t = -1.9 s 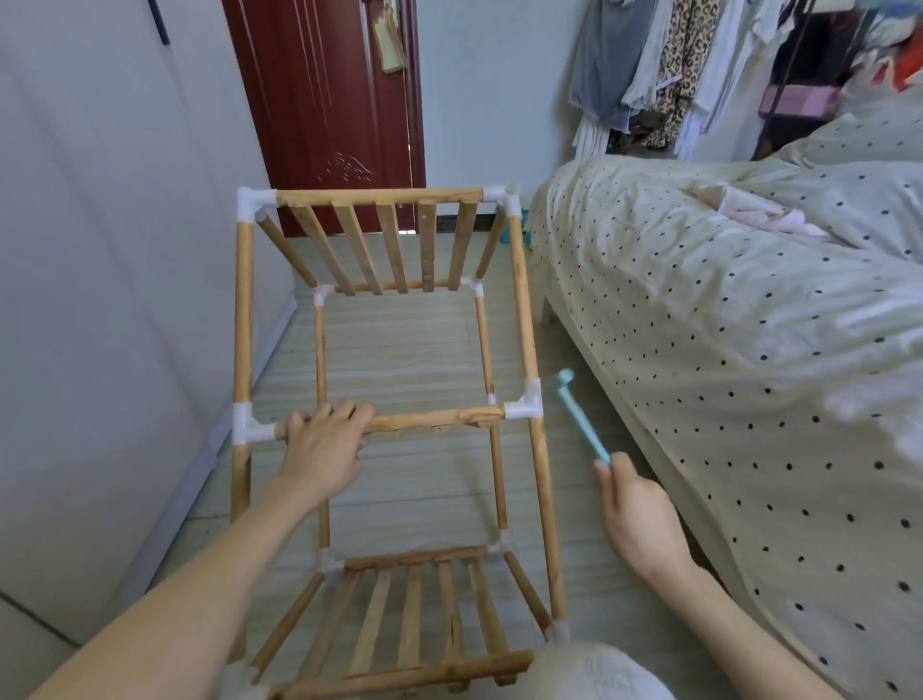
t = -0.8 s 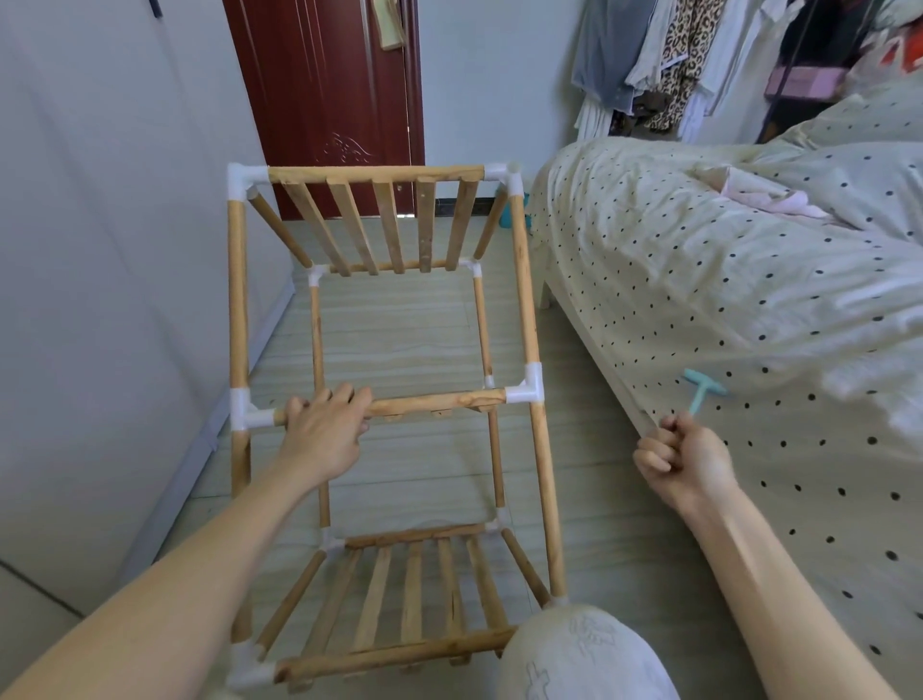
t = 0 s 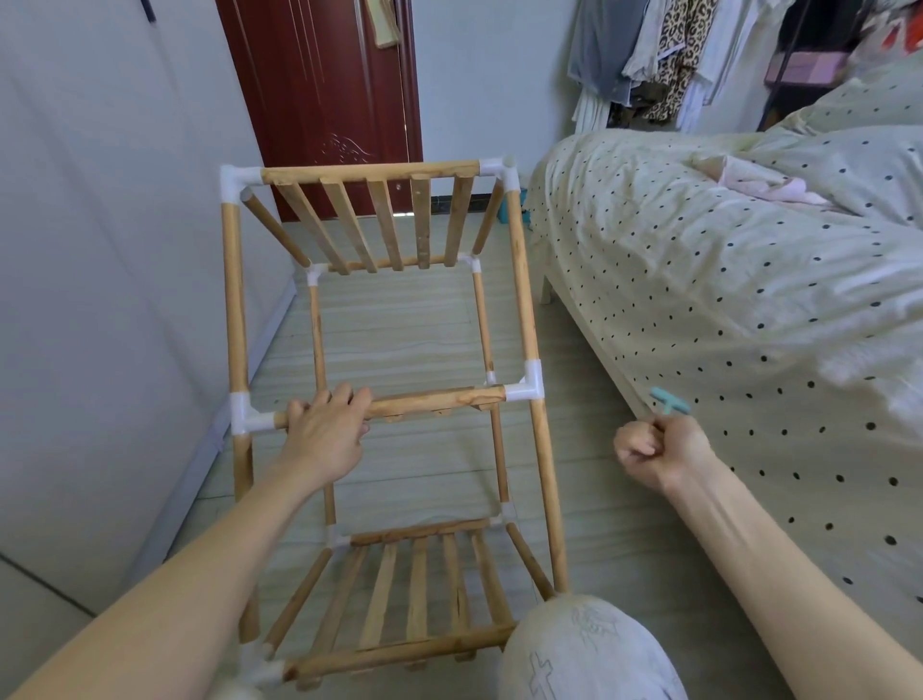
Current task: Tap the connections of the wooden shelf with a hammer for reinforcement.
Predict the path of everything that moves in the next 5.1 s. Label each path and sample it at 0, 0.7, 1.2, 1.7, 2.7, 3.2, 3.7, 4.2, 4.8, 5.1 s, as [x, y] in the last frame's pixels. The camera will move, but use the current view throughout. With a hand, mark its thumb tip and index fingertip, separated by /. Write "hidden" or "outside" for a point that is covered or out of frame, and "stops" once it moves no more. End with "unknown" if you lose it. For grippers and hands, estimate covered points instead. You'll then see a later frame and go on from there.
three-tier wooden slatted shelf: [397, 408] [398, 414] [401, 404] [400, 392] [336, 399] [351, 396] stops
small light-blue hammer: [668, 408] [623, 327] [521, 337] [436, 360] [503, 390] [608, 401] [496, 451] [494, 445] [507, 436] [519, 468]
left hand: [365, 412]/[368, 407] [383, 425]/[376, 411] [327, 408]/[331, 380] [385, 463]/[383, 420] [298, 508]/[298, 522] [374, 458]/[370, 431] [371, 461]/[372, 438] [371, 460]/[375, 447] [371, 461]/[372, 449] [379, 462]/[373, 445]
right hand: [626, 417]/[644, 426] [586, 357]/[562, 366] [499, 367]/[476, 377] [415, 402]/[398, 408] [500, 424]/[484, 428] [596, 425]/[582, 431] [509, 473]/[504, 478] [505, 466]/[501, 474] [506, 462]/[499, 473] [530, 502]/[526, 513]

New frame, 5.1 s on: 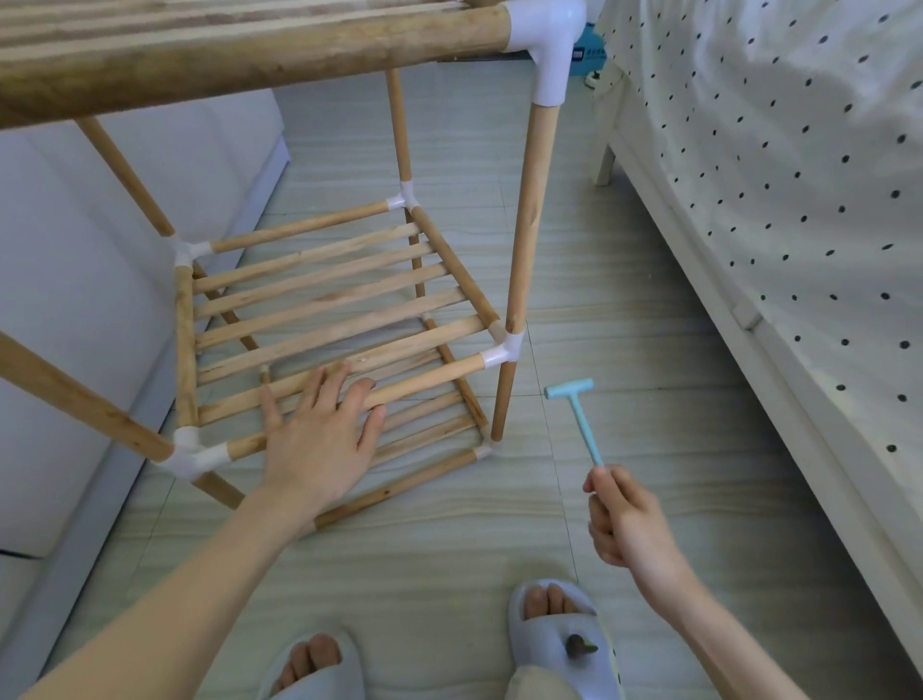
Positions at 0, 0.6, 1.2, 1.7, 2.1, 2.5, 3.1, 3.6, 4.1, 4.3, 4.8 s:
three-tier wooden slatted shelf: [335, 307] [327, 310] [332, 294] [336, 297] [335, 298] [334, 295] [332, 289] [335, 276] [414, 268] [422, 265] [434, 266]
small light-blue hammer: [583, 423] [560, 382] [569, 460] [478, 533] [505, 441] [483, 524] [579, 401] [527, 318] [412, 334] [430, 324] [610, 439]
left hand: [379, 402]/[372, 373] [390, 395]/[362, 341] [342, 408]/[342, 348] [329, 402]/[340, 346] [331, 402]/[339, 346] [330, 397]/[341, 343] [459, 382]/[420, 338] [468, 375]/[470, 400] [303, 367]/[298, 351] [279, 407]/[282, 404] [416, 361]/[425, 330]
right hand: [594, 470]/[591, 490] [587, 411]/[575, 441] [602, 480]/[608, 490] [523, 516]/[542, 510] [542, 443]/[577, 445] [533, 464]/[566, 469] [615, 420]/[638, 431] [559, 344]/[553, 369] [451, 350]/[456, 364] [463, 363]/[450, 372] [636, 483]/[646, 523]

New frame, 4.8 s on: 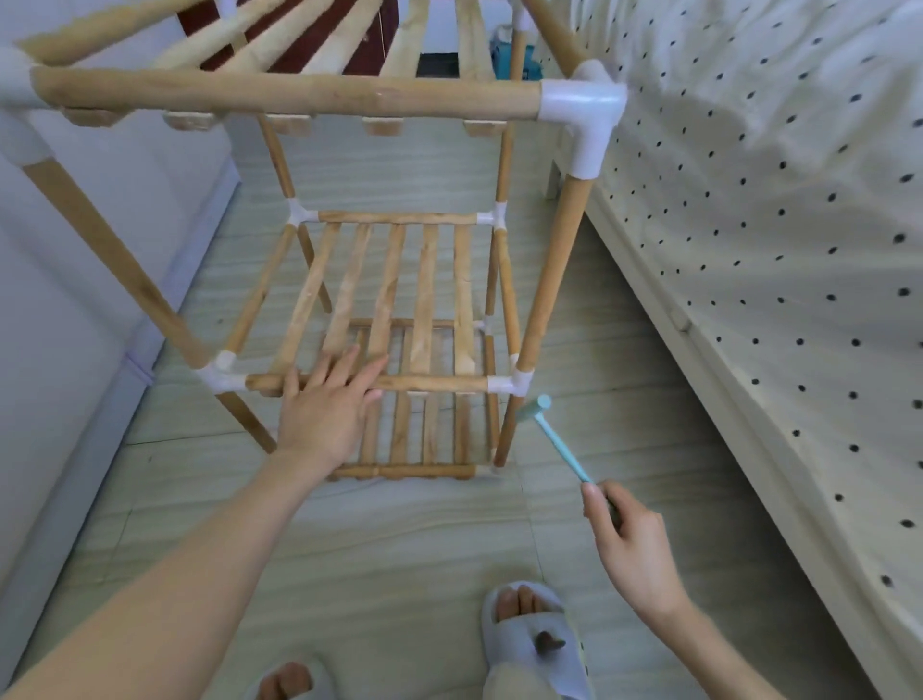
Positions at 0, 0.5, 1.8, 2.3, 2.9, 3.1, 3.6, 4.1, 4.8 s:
three-tier wooden slatted shelf: [387, 289] [386, 304] [385, 306] [390, 320] [392, 325] [389, 328] [365, 293] [356, 292] [380, 297]
small light-blue hammer: [560, 445] [658, 399] [579, 384] [702, 430] [653, 408] [614, 369] [579, 312] [397, 334] [490, 405]
left hand: [374, 382]/[382, 350] [400, 388]/[405, 365] [400, 388]/[406, 371] [460, 387]/[451, 359] [467, 394]/[470, 353] [461, 399]/[472, 355] [284, 424]/[315, 367] [337, 505]/[355, 499] [341, 451]/[352, 381]
right hand: [585, 484]/[595, 521] [644, 422]/[623, 443] [598, 411]/[590, 439] [668, 426]/[635, 422] [589, 386]/[559, 392] [579, 377]/[559, 391] [560, 339]/[542, 366] [430, 355]/[434, 367] [521, 447]/[516, 479]

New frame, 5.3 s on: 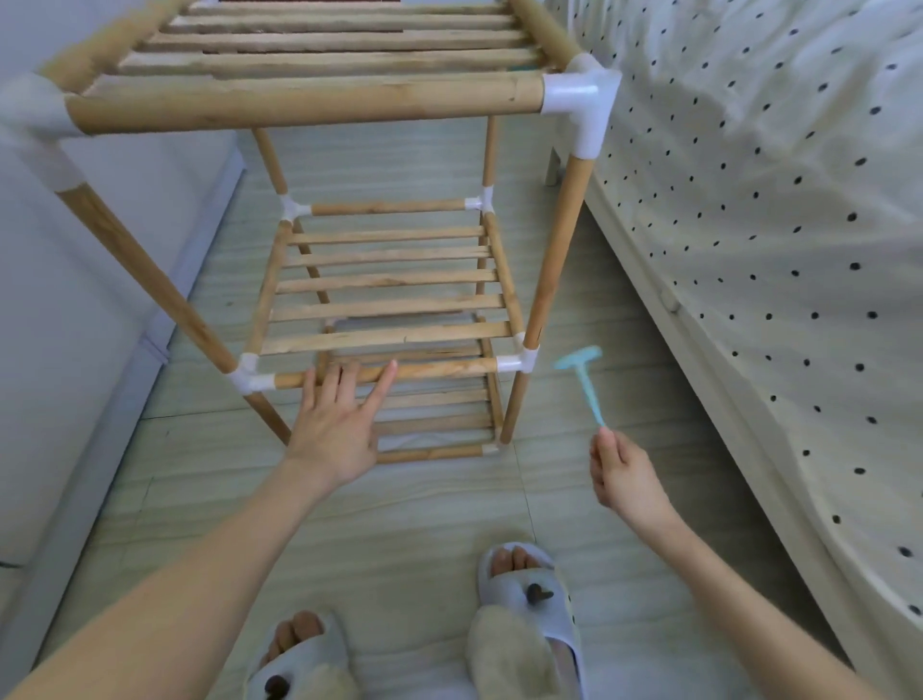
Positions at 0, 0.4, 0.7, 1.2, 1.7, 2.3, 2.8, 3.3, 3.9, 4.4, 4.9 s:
three-tier wooden slatted shelf: [387, 281] [391, 279] [391, 279] [389, 279] [391, 277] [387, 289] [367, 300] [370, 300] [384, 299] [378, 269] [369, 274]
small light-blue hammer: [588, 390] [588, 386] [608, 375] [585, 373] [580, 368] [616, 352] [526, 318] [608, 329] [604, 311] [444, 317] [413, 321]
left hand: [375, 422]/[385, 353] [378, 422]/[388, 354] [381, 422]/[388, 354] [383, 422]/[392, 353] [384, 421]/[392, 351] [401, 411]/[425, 350] [449, 398]/[459, 332] [449, 403]/[462, 340] [396, 406]/[413, 373] [287, 403]/[276, 343] [343, 458]/[342, 470]
right hand: [606, 425]/[596, 455] [600, 416]/[590, 434] [616, 404]/[601, 423] [603, 402]/[595, 419] [602, 398]/[591, 416] [613, 377]/[593, 396] [538, 339]/[524, 354] [583, 334]/[562, 339] [592, 334]/[567, 345] [472, 357]/[445, 372] [445, 339]/[443, 340]

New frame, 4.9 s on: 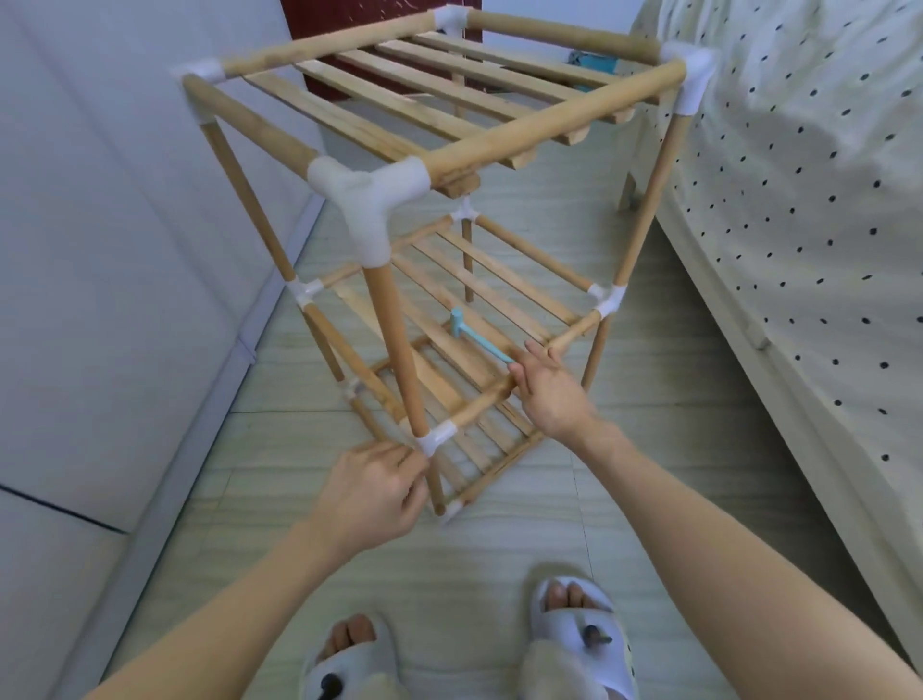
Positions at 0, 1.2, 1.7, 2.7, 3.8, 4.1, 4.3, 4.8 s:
three-tier wooden slatted shelf: [447, 296] [452, 313] [454, 312] [455, 315] [439, 300] [427, 292] [425, 293] [407, 301]
small light-blue hammer: [483, 342] [794, 420] [716, 422] [618, 406] [627, 433] [604, 343] [580, 337] [536, 385]
left hand: [413, 471]/[410, 482] [425, 457]/[431, 380] [425, 457]/[432, 380] [426, 456]/[432, 380] [379, 428]/[381, 355] [502, 403]/[494, 353] [547, 372]/[529, 399] [332, 408]/[334, 400]
right hand: [515, 362]/[511, 362] [737, 437]/[713, 458] [684, 432]/[675, 454] [638, 438]/[650, 457] [652, 473]/[672, 492] [615, 381]/[608, 409] [588, 369]/[580, 395] [562, 409]/[578, 423]

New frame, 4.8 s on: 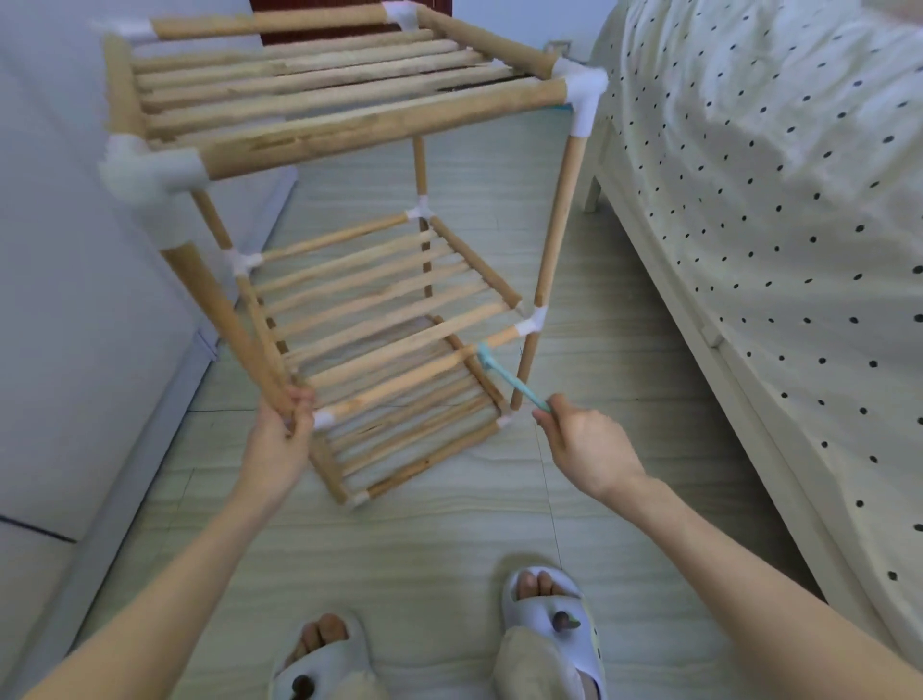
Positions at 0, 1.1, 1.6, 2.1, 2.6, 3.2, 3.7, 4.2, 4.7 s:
three-tier wooden slatted shelf: [382, 296] [371, 292] [373, 294] [375, 297] [372, 302] [405, 265] [450, 271] [453, 273] [382, 281]
small light-blue hammer: [511, 380] [522, 342] [702, 398] [612, 385] [551, 368] [591, 251] outside [282, 44] [112, 328]
left hand: [305, 404]/[307, 396] [357, 434]/[356, 363] [359, 443]/[359, 363] [359, 445]/[359, 365] [363, 390]/[360, 370] [378, 291]/[383, 272] [419, 317]/[435, 309] [431, 335]/[434, 342] outside/[8, 400]
right hand: [536, 403]/[551, 416] [518, 385]/[524, 403] [640, 401]/[622, 416] [587, 406]/[575, 417] [542, 395]/[521, 403] [581, 276]/[551, 291] [550, 41]/[542, 78] [342, 47]/[355, 64] [151, 294]/[155, 285]

